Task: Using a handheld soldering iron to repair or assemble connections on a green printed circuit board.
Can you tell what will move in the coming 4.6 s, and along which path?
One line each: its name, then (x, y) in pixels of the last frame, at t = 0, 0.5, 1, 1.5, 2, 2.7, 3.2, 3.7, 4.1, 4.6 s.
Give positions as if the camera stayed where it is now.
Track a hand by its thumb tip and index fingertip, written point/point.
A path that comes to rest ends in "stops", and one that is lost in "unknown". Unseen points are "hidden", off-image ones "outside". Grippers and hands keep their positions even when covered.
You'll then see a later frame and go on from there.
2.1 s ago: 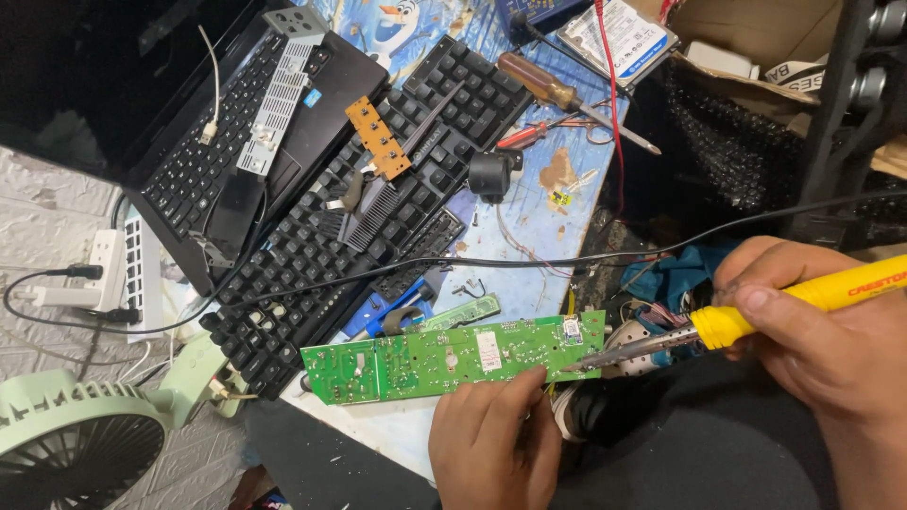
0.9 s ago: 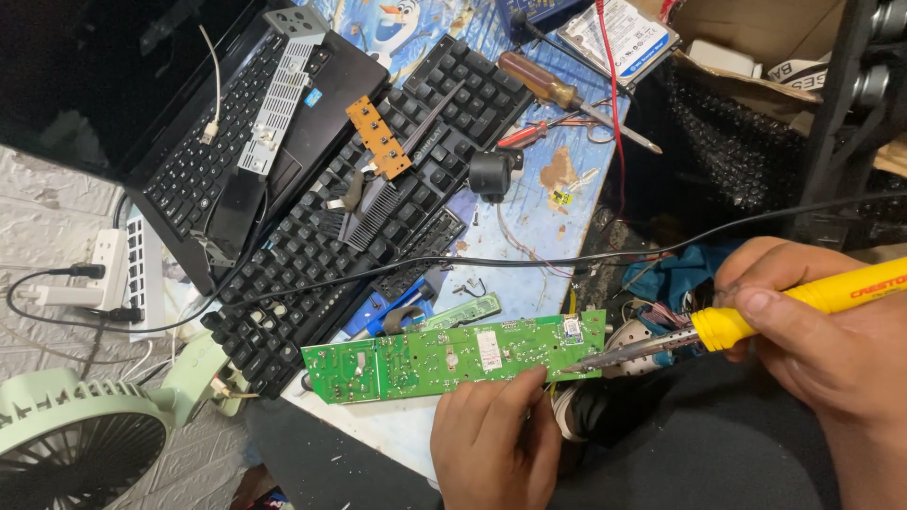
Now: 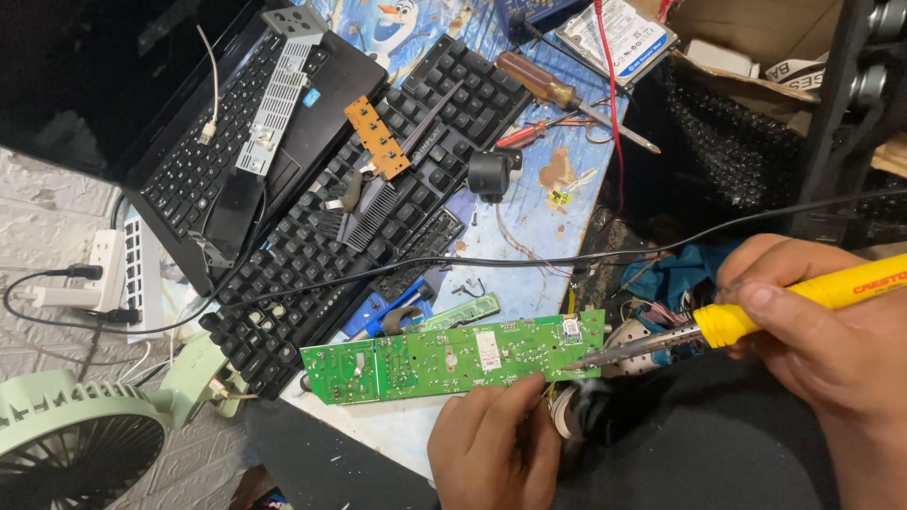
yellow-handled soldering iron: (738, 322) (739, 322) (739, 322) (758, 315) (782, 345) (792, 297) (794, 277) (798, 285) stops
left hand: (540, 396)/(543, 384) (538, 395)/(543, 379) (545, 395)/(544, 375) (536, 396)/(539, 374) (506, 389)/(467, 404) (398, 431)/(404, 418) (473, 405)/(478, 389) (571, 404)/(556, 402) (530, 387)/(530, 388) (508, 397)/(510, 386)
right hand: (749, 288)/(738, 303) (747, 289)/(737, 306) (747, 289)/(737, 306) (772, 285)/(755, 298) (802, 313)/(785, 317) (831, 255)/(803, 260) (823, 251)/(807, 247) (830, 254)/(814, 250) stops

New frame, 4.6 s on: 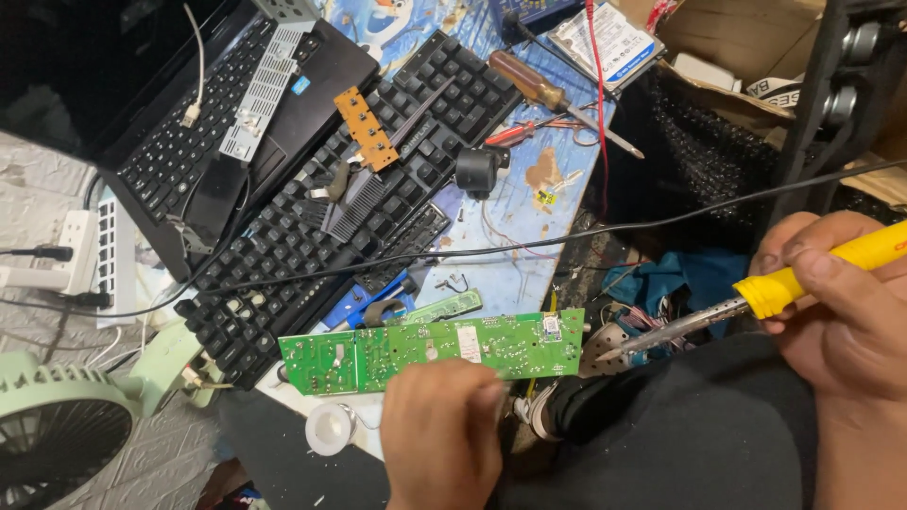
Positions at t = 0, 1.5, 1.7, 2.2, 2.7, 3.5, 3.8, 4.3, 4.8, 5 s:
yellow-handled soldering iron: (769, 292) (731, 360) (726, 358) (722, 356) (720, 356) (728, 379) (722, 378) (722, 376) (719, 385) (719, 386)
left hand: (487, 391)/(490, 381) (522, 366)/(518, 364) (522, 366)/(517, 363) (523, 364)/(519, 363) (526, 366)/(519, 362) (525, 365)/(519, 361) (527, 364)/(520, 359) (526, 361)/(519, 358) (525, 354)/(518, 358) (525, 353)/(519, 358)
right hand: (801, 261)/(787, 262) (761, 345)/(788, 348) (751, 341)/(783, 346) (743, 340)/(770, 342) (739, 338)/(766, 339) (761, 361)/(787, 378) (746, 360)/(769, 366) (748, 360)/(771, 364) (740, 371)/(762, 378) (743, 372)/(765, 380)

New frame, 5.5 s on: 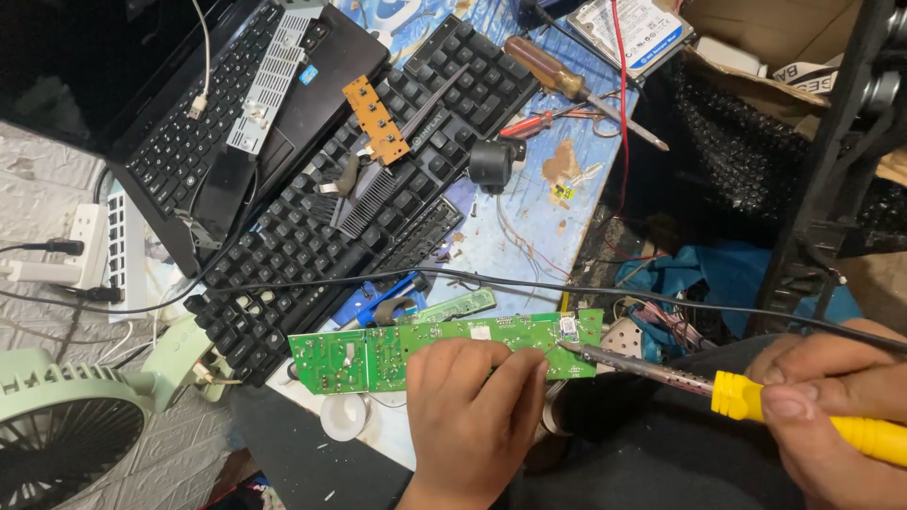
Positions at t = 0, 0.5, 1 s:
right hand: (772, 387)/(802, 391) (779, 385)/(805, 395) (762, 403)/(796, 409)

